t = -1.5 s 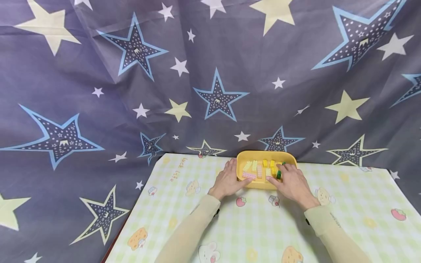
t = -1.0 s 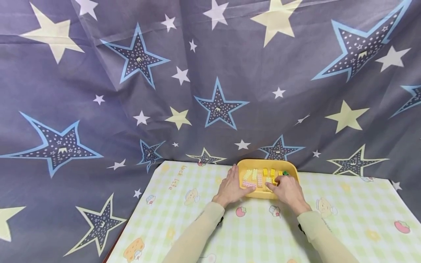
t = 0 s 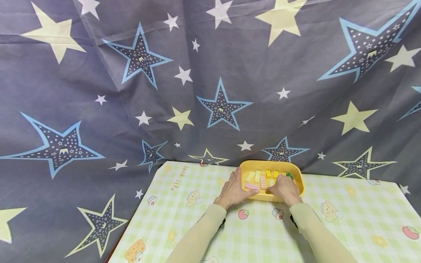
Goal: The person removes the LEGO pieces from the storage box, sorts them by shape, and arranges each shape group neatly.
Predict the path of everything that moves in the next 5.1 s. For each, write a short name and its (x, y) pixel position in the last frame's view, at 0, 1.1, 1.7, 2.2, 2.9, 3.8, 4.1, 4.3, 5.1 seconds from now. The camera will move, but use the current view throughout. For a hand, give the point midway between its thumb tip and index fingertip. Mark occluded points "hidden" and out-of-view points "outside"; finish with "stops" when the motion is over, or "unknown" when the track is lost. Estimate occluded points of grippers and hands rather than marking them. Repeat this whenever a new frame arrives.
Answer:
long pale yellow-green LEGO brick: (272, 183) (276, 177) (270, 195) (253, 208) (247, 211) stops
right hand: (266, 190) (272, 187) (265, 206) (250, 218) (240, 217) (247, 205) (254, 197) (256, 192) (258, 186)

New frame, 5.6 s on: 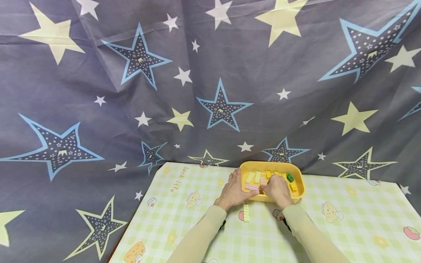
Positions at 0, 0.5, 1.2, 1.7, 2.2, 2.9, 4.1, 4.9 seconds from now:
long peach-pink LEGO brick: (263, 180) (263, 180) (264, 179) (266, 178) (267, 179) (265, 194) (260, 211) (259, 212)
right hand: (258, 189) (259, 188) (260, 186) (261, 185) (263, 189) (261, 203) (255, 220) (255, 221)

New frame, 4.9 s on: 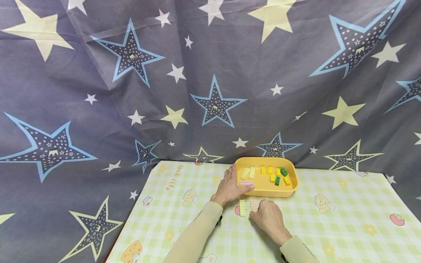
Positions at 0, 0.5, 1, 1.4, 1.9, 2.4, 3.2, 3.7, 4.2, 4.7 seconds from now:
long pink LEGO brick: (247, 183) (247, 183) (247, 183) (247, 183) (247, 183) (247, 184) (251, 182) (254, 178) (262, 178) (267, 190)
right hand: (250, 215) (252, 197) (256, 180) (252, 181) (248, 182) (247, 184) (250, 183) (253, 180) (262, 183) (267, 194)

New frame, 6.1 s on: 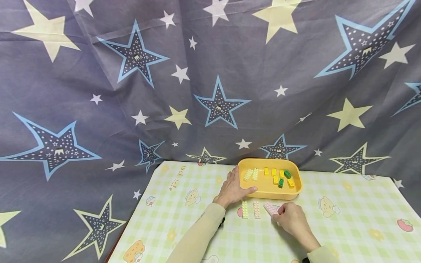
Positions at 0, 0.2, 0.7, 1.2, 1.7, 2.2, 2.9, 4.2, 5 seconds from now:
right hand: (270, 216) (268, 217) (266, 219) (268, 211) (266, 192) (260, 183) (255, 177) (255, 180) (258, 181)

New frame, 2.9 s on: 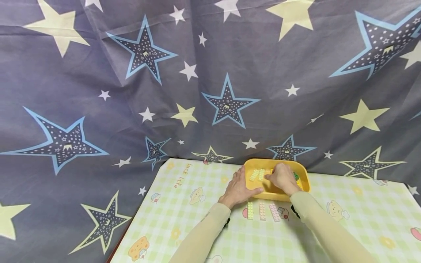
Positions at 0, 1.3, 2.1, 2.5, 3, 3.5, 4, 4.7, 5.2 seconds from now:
long pale yellow-green LEGO brick: (262, 175) (265, 173) (269, 174) (272, 175) (282, 182) (288, 190) (292, 203) (291, 213) (291, 213)
right hand: (262, 178) (262, 181) (265, 182) (268, 184) (277, 191) (284, 199) (287, 212) (288, 221) (286, 222)

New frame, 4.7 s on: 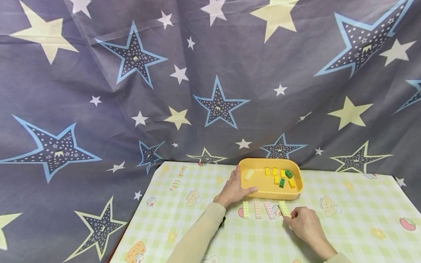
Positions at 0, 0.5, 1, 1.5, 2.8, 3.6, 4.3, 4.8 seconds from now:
right hand: (282, 218) (281, 219) (281, 218) (277, 194) (246, 171) (247, 177) (250, 179) (251, 177)

